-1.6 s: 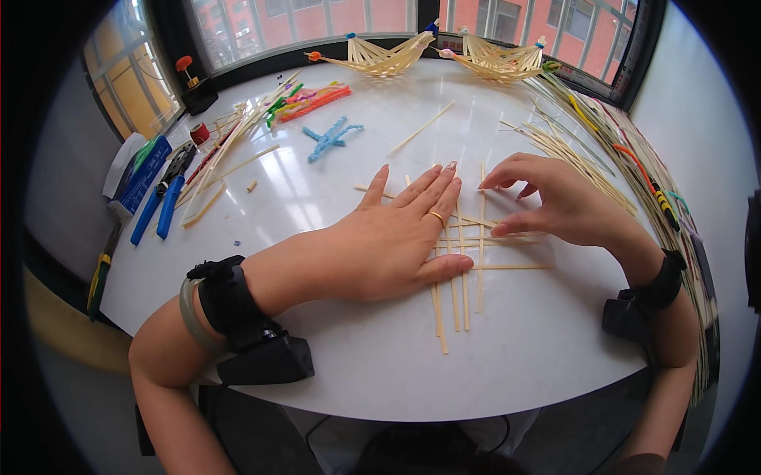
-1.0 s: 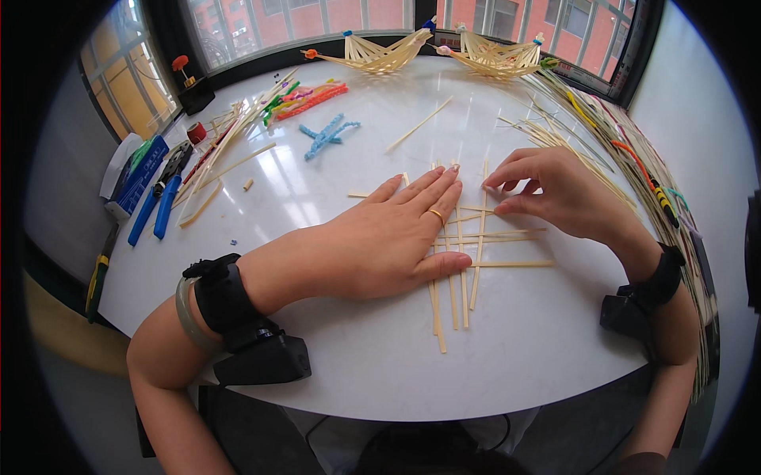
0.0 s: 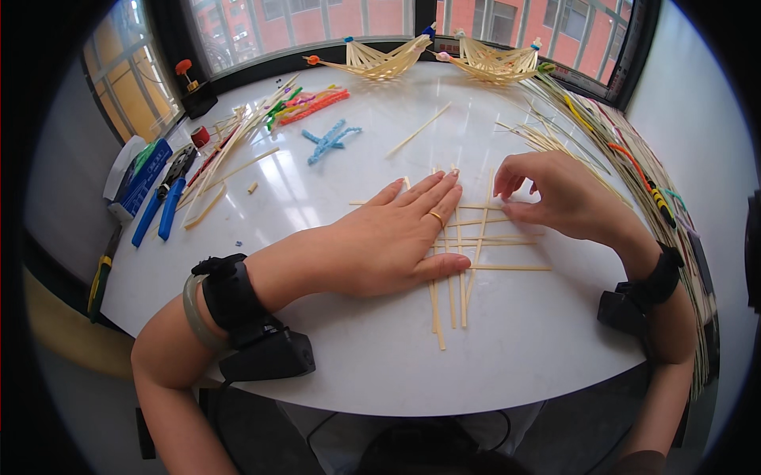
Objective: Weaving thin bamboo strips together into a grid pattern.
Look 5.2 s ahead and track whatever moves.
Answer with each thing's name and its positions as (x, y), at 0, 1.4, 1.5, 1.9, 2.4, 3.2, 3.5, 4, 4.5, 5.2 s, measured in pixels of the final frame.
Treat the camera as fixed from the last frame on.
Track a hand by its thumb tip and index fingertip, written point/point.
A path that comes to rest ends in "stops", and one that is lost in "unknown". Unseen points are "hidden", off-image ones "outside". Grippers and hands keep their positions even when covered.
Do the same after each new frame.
right hand: (511, 203)/(506, 189) (486, 285)/(485, 186) (485, 287)/(485, 182) (481, 308)/(473, 179) (482, 302)/(478, 172) unknown

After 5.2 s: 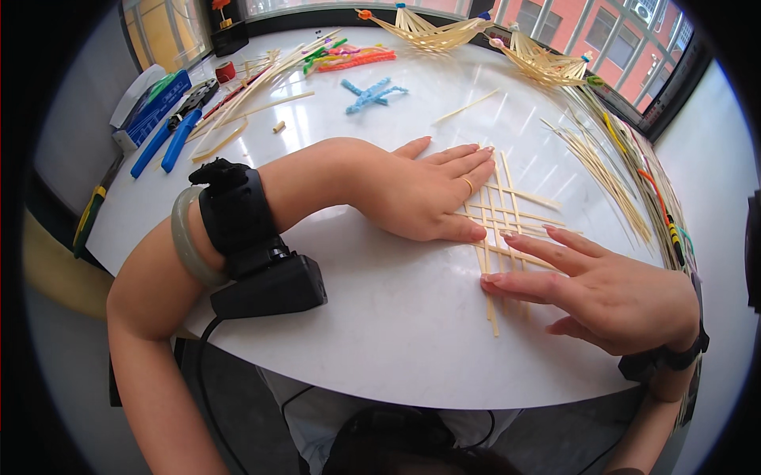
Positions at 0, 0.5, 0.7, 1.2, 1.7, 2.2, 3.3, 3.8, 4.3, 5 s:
woven bamboo strip grid: (497, 230) (493, 225) (506, 222) (502, 220) (497, 215) (499, 208) (497, 200) (491, 205) stops
left hand: (480, 234)/(484, 162) (475, 232)/(481, 161) (485, 235)/(492, 166) (473, 237)/(479, 154) (452, 219)/(444, 144) (458, 226)/(446, 151) (455, 222)/(473, 176) (449, 233)/(454, 201) (450, 232)/(447, 202) (443, 207)/(448, 191)
right hand: (554, 335)/(493, 285) (545, 366)/(485, 313) (541, 425)/(502, 304) (522, 450)/(490, 326) (512, 455)/(491, 318) (506, 446)/(494, 302) (535, 261)/(536, 199) (529, 240)/(532, 214) (528, 223)/(532, 211) (528, 220)/(536, 213)

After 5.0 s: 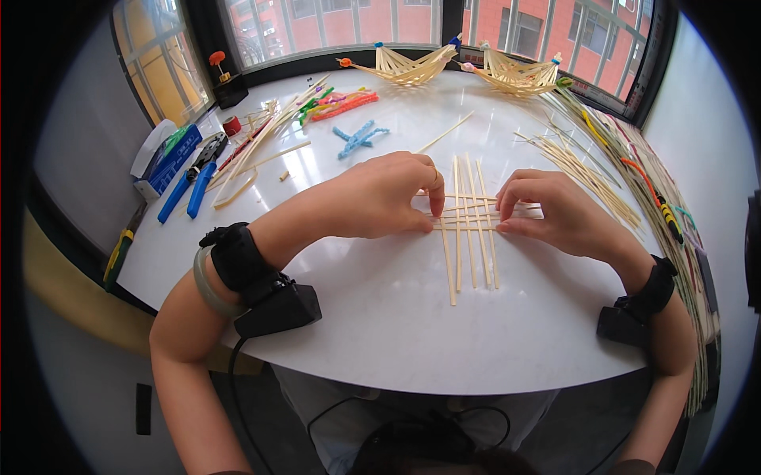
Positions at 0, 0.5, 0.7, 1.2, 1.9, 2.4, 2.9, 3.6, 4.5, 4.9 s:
left hand: (426, 229)/(429, 214) (425, 214)/(423, 201) (422, 213)/(421, 199) (425, 208)/(422, 194) (422, 203)/(422, 197) (426, 221)/(421, 199) (422, 214)/(420, 197) (426, 221)/(420, 200) (430, 228)/(445, 213) (427, 234)/(448, 218)
right hand: (506, 228)/(513, 221) (515, 199)/(508, 189) (508, 210)/(505, 200) (508, 214)/(505, 203) (508, 214)/(509, 206) (513, 212)/(511, 207) (513, 216)/(511, 211) (508, 226)/(515, 212) (512, 220)/(508, 214) (513, 224)/(505, 218)

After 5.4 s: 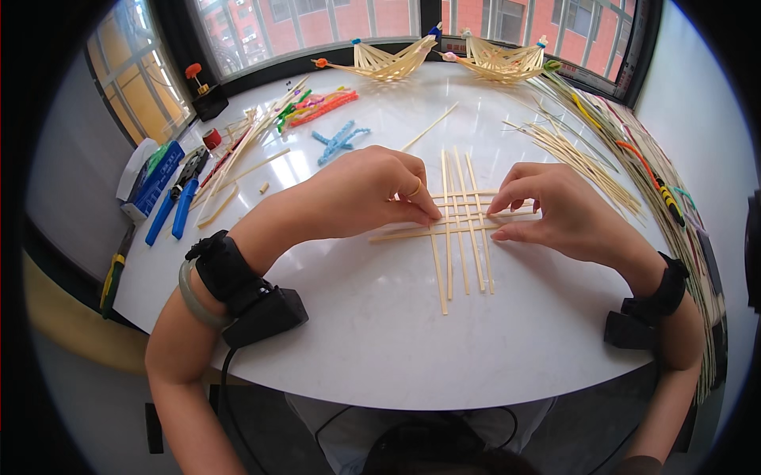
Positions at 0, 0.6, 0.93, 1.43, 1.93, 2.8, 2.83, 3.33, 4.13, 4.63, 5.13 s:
left hand: (415, 229)/(438, 217) (441, 228)/(476, 209) (441, 225)/(477, 209) (440, 223)/(478, 208) (429, 183)/(472, 154) (429, 230)/(438, 172) (429, 230)/(438, 172) (425, 230)/(415, 168) (430, 234)/(411, 168) (423, 233)/(406, 167) (433, 236)/(434, 164)
right hand: (505, 237)/(498, 215) (500, 238)/(497, 216) (500, 236)/(498, 217) (500, 234)/(497, 217) (509, 181)/(505, 174) (502, 203)/(508, 196) (502, 198)/(506, 192) (455, 259)/(446, 171) (443, 275)/(445, 160) (510, 179)/(497, 119) (493, 270)/(493, 175)

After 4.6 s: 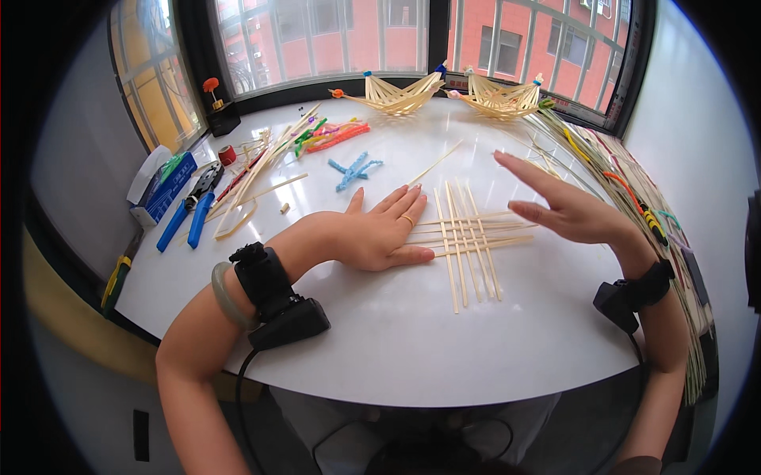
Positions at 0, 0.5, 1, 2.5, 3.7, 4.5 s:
woven bamboo strip grid: (465, 235) (462, 240) (464, 245) (467, 261) (469, 257) (471, 264)
left hand: (431, 256)/(415, 197) (441, 259)/(443, 195) unknown
right hand: (509, 210)/(499, 156) (494, 289)/(493, 206) (493, 300)/(495, 212) (490, 290)/(479, 252) (506, 282)/(499, 243) (505, 298)/(496, 260)

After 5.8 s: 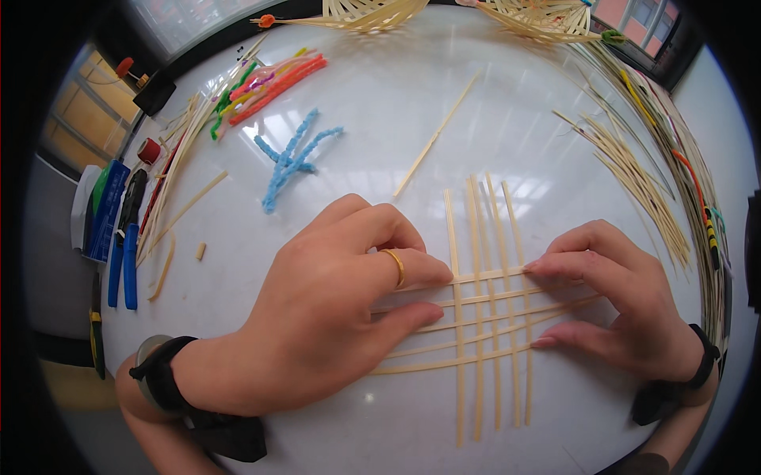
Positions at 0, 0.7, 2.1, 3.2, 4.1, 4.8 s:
woven bamboo strip grid: (487, 316) (487, 321) (488, 325) (488, 324) (487, 337) (487, 337)
left hand: (414, 313)/(444, 277) (420, 311)/(439, 285) (429, 328)/(497, 278) (414, 312)/(438, 287) (425, 328)/(457, 309) (404, 319)/(441, 304)
right hand: (546, 340)/(538, 272) (546, 303)/(548, 278) (553, 299)/(547, 279) (552, 300)/(550, 276) (546, 326)/(543, 279) (538, 330)/(541, 285)

